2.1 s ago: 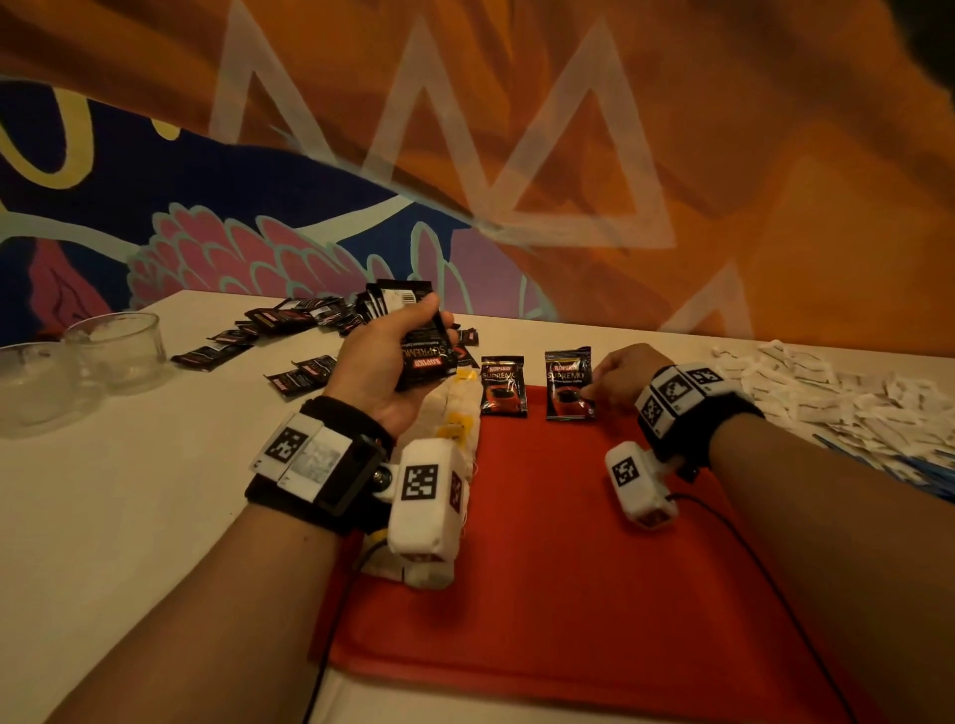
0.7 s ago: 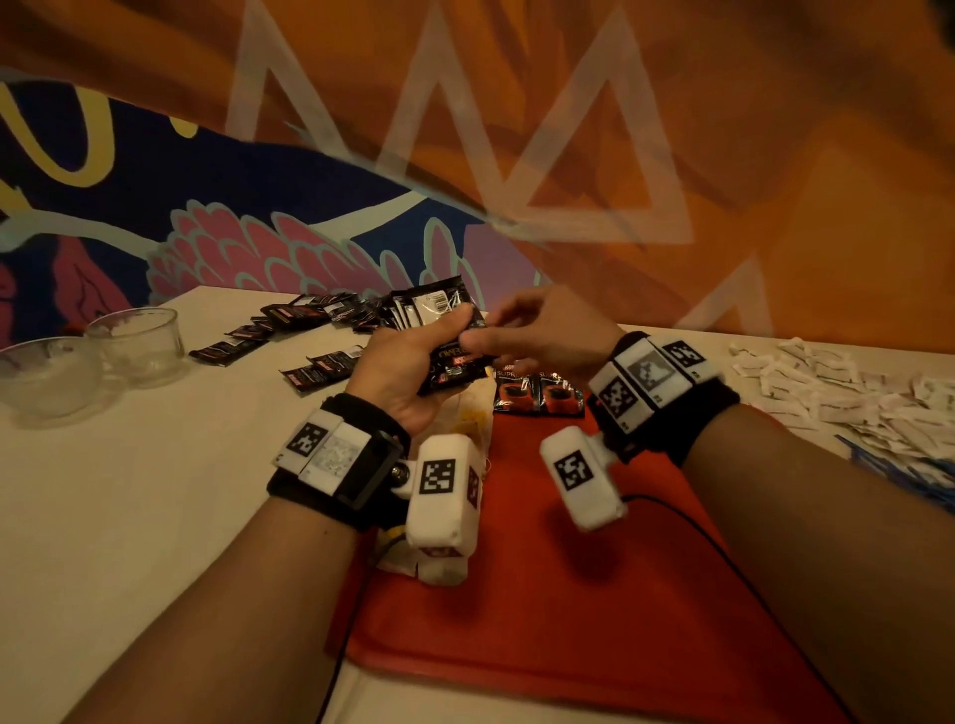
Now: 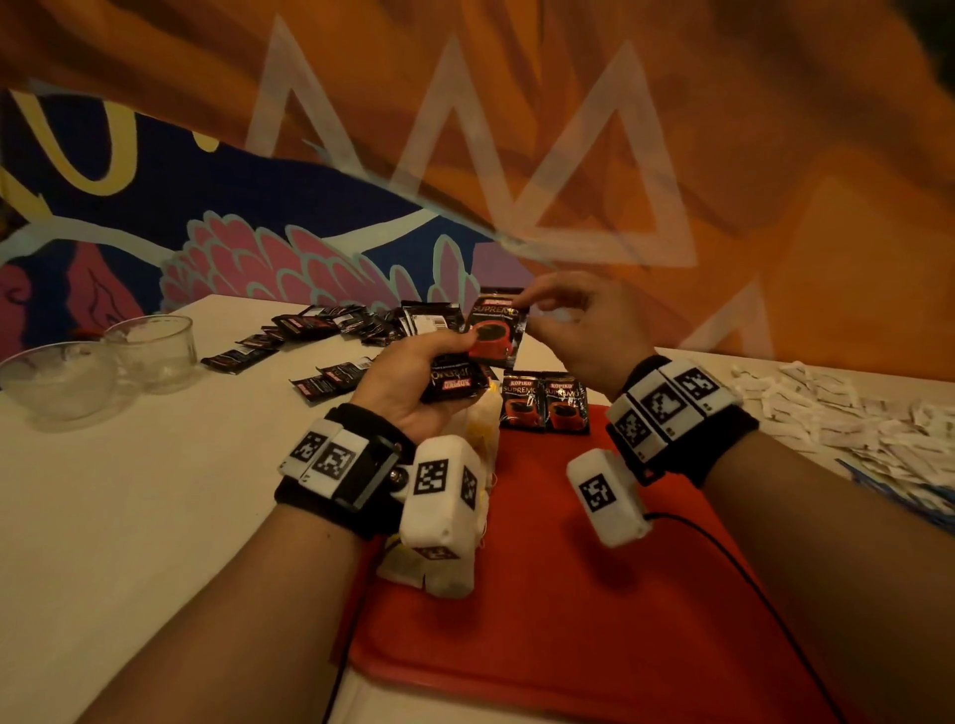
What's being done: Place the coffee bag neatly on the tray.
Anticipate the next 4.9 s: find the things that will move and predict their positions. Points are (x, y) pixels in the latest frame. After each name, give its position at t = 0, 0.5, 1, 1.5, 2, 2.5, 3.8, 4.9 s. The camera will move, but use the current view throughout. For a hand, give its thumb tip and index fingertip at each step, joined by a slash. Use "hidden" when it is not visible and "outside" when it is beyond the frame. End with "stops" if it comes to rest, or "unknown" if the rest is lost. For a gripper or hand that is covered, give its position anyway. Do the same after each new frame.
stack of black coffee sachets: (443, 354) (428, 343) (422, 343) (425, 345) (426, 348) (436, 354) (426, 342) (426, 350)
black and red coffee sachet: (495, 328) (494, 352) (499, 369) (532, 406) (523, 408) stops
black and red coffee sachet: hidden hidden hidden hidden hidden hidden (484, 351) (566, 415)
left hand: (472, 338)/(479, 335) (463, 307)/(470, 317) (446, 309)/(452, 322) (445, 317)/(448, 320) (448, 320)/(450, 321) (461, 323)/(462, 334) (463, 316)/(463, 322) (449, 318)/(452, 324)
right hand: (521, 318)/(519, 302) (498, 353)/(497, 346) (515, 367)/(516, 362) (551, 408)/(559, 407) (531, 406)/(547, 407) (488, 340)/(509, 352) (491, 363)/(489, 356) (577, 423)/(588, 425)

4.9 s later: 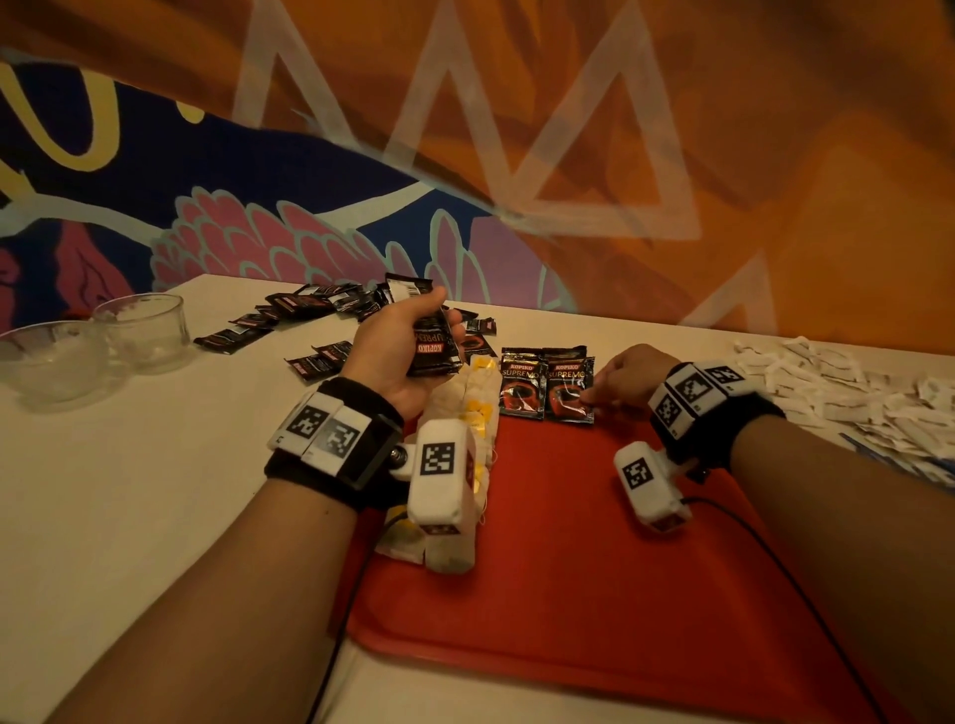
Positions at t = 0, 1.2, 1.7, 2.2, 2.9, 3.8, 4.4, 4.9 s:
stack of black coffee sachets: (424, 325) (443, 340) (446, 357) (434, 332) (427, 345) (426, 342) (438, 345) (422, 315)
black and red coffee sachet: hidden (469, 315) (483, 324) (478, 353) (543, 382) (520, 394) stops
black and red coffee sachet: hidden hidden hidden hidden hidden hidden (482, 300) (479, 344)
left hand: (446, 292)/(450, 298) (477, 310)/(481, 311) (444, 277)/(475, 313) (471, 304)/(468, 305) (424, 293)/(440, 304) (432, 312)/(454, 311) (454, 266)/(471, 304) (465, 309)/(456, 300)
right hand: (578, 400)/(589, 402) (484, 333)/(493, 310) (510, 313)/(496, 304) (487, 350)/(497, 340) (549, 380)/(563, 381) (530, 377)/(555, 383) (491, 323)/(495, 307) (512, 319)/(500, 307)

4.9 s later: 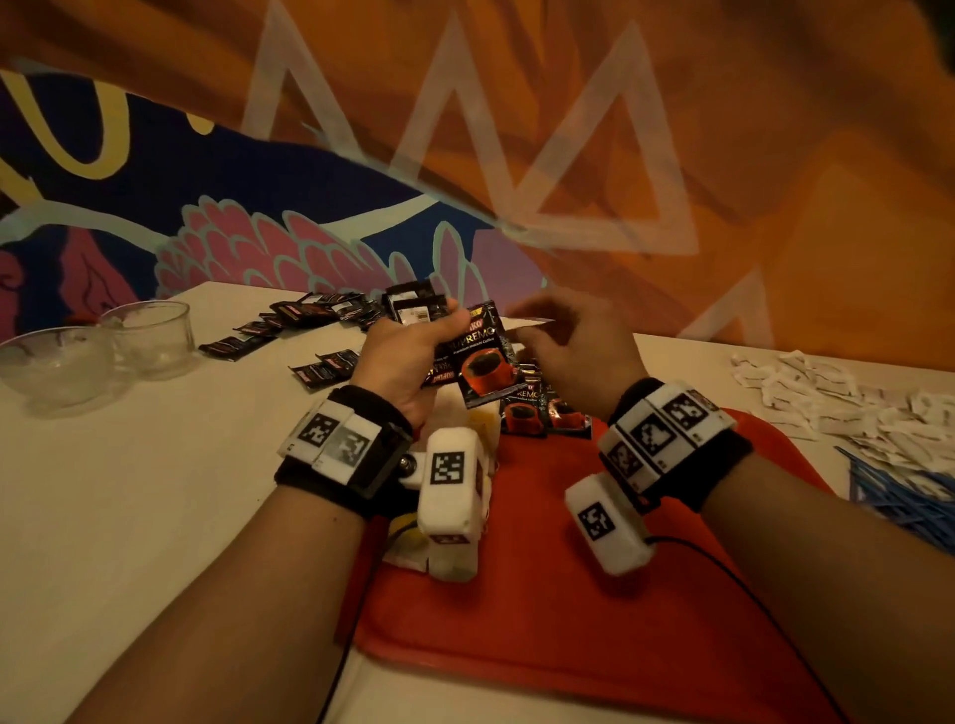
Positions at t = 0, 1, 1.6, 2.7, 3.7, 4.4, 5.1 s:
stack of black coffee sachets: (427, 325) (429, 334) (430, 338) (443, 337) (443, 317) (432, 304) (394, 316)
black and red coffee sachet: (483, 355) (575, 401) (569, 409) stops
black and red coffee sachet: hidden hidden hidden (506, 309) (495, 349) (493, 340) (541, 399)
left hand: (470, 320)/(460, 311) (456, 310)/(458, 312) (459, 315)/(463, 318) (439, 256)/(474, 313) (482, 310)/(477, 309) (474, 289)/(468, 286) (407, 280)/(420, 280)
right hand: (515, 331)/(503, 319) (590, 407)/(598, 397) (577, 418)/(592, 415) (524, 311)/(517, 298) (511, 352)/(512, 349) (504, 343)/(505, 339) (555, 397)/(561, 399)

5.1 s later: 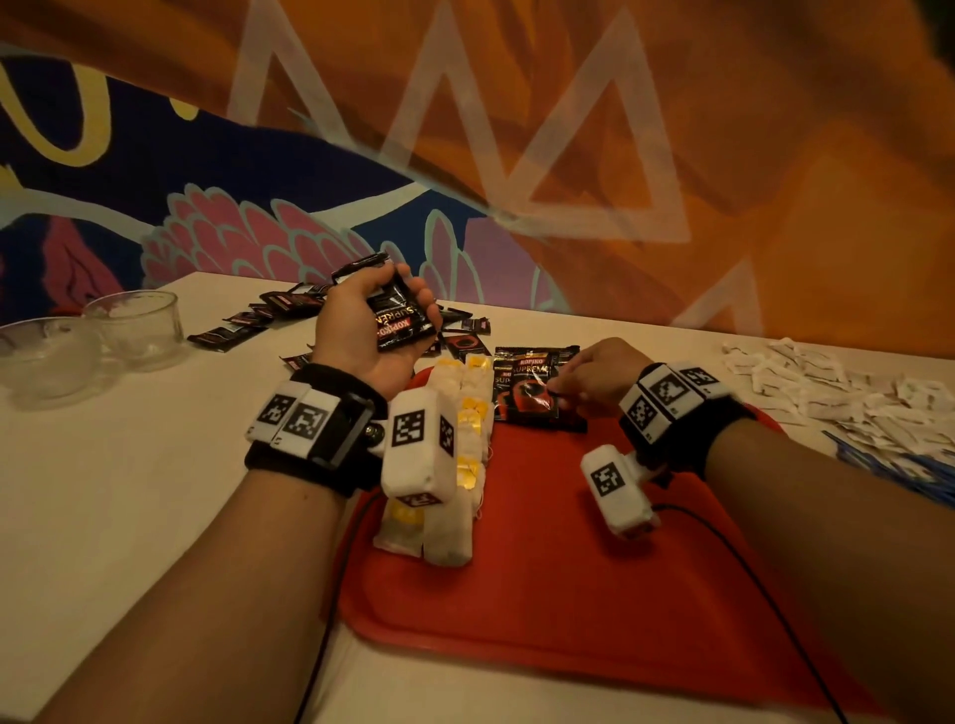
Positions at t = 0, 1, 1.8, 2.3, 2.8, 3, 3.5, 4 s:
stack of black coffee sachets: (386, 303) (421, 312) (412, 306) (412, 298) (424, 319) (428, 320) (435, 325) hidden
black and red coffee sachet: (534, 387) (516, 399) stops
black and red coffee sachet: hidden hidden (466, 321) (461, 332) (568, 392) (568, 398) (565, 401) (565, 405)
left hand: (398, 267)/(412, 267) (450, 288)/(448, 289) (465, 295)/(462, 295) (456, 291)/(456, 283) (429, 289)/(438, 292) (433, 288)/(437, 291) (448, 295)/(447, 294) (503, 290)/(493, 288)
right hand: (548, 385)/(554, 387) (515, 338)/(528, 347) (511, 307)/(485, 286) (473, 340)/(472, 329) (584, 394)/(593, 385) (581, 408)/(591, 398) (574, 401)/(594, 399) (505, 350)/(511, 339)

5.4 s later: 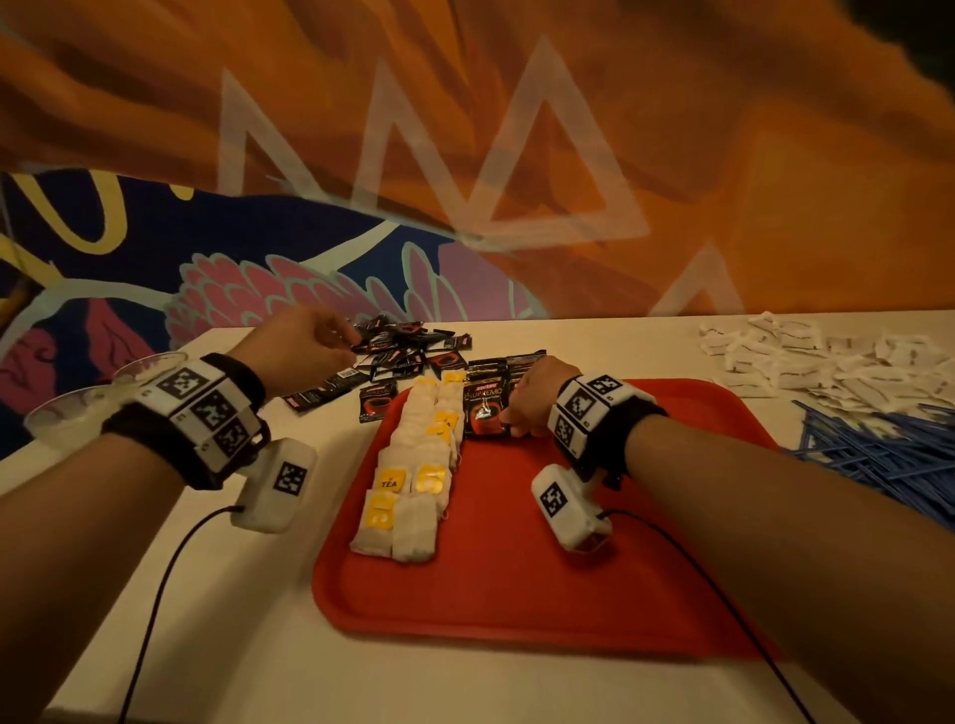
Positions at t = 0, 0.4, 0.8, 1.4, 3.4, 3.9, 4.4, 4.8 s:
bunch of black coffee sachets: (325, 391) (325, 391) (334, 388) (382, 395) (335, 477) (323, 432) (454, 340) (542, 307)
left hand: (354, 352)/(361, 339) (297, 376)/(307, 362) (308, 395)/(302, 387) (369, 400)/(379, 345) (295, 503)/(302, 444) (285, 455)/(280, 427) (451, 390)/(435, 324) (540, 286)/(560, 288)
right hand: (497, 411)/(511, 414) (497, 411)/(520, 407) (550, 401)/(567, 403) (570, 432)/(589, 407) unknown

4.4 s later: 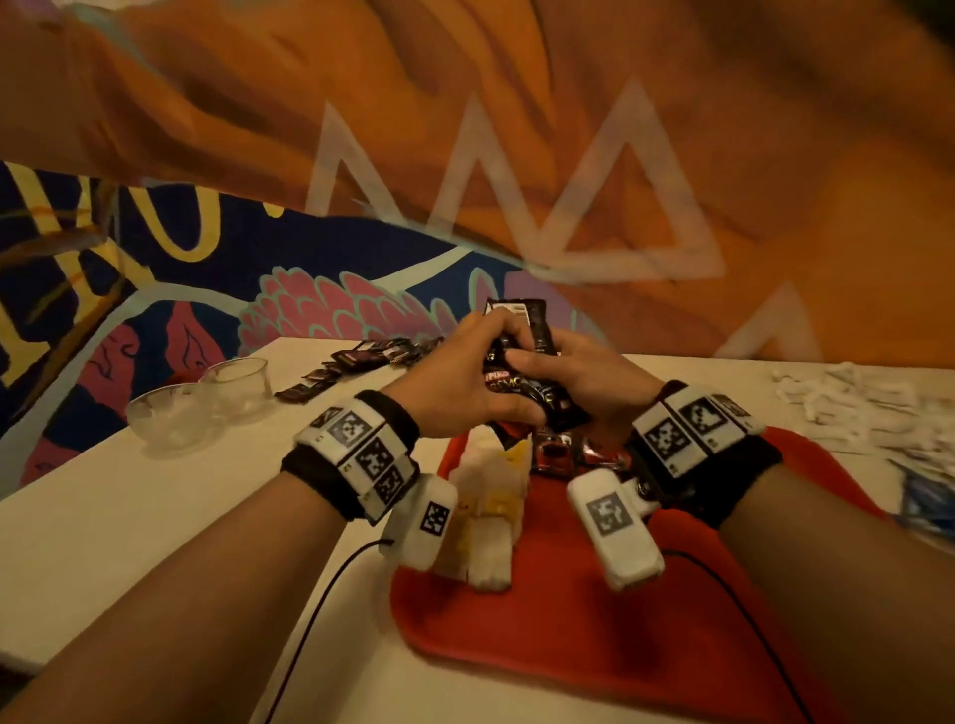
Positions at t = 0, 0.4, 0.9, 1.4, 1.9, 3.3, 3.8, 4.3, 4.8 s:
bunch of black coffee sachets: (525, 366) (635, 331) (673, 328) (665, 343) (666, 347) (674, 312) (677, 330) (679, 325) (663, 338)
left hand: (547, 416)/(535, 349) (647, 320)/(660, 323) (682, 342)/(697, 327) (686, 341)/(708, 336) (688, 334)/(721, 318) (686, 283)/(708, 288) (700, 264)/(726, 288) (716, 291)/(728, 302) (656, 285)/(711, 298)
right hand: (505, 355)/(495, 353) (630, 321)/(628, 291) (684, 335)/(686, 297) (637, 444)/(624, 297) (630, 415)/(629, 305) (633, 378)/(642, 276) (628, 395)/(640, 264) (634, 386)/(632, 310) (626, 391)/(641, 293)

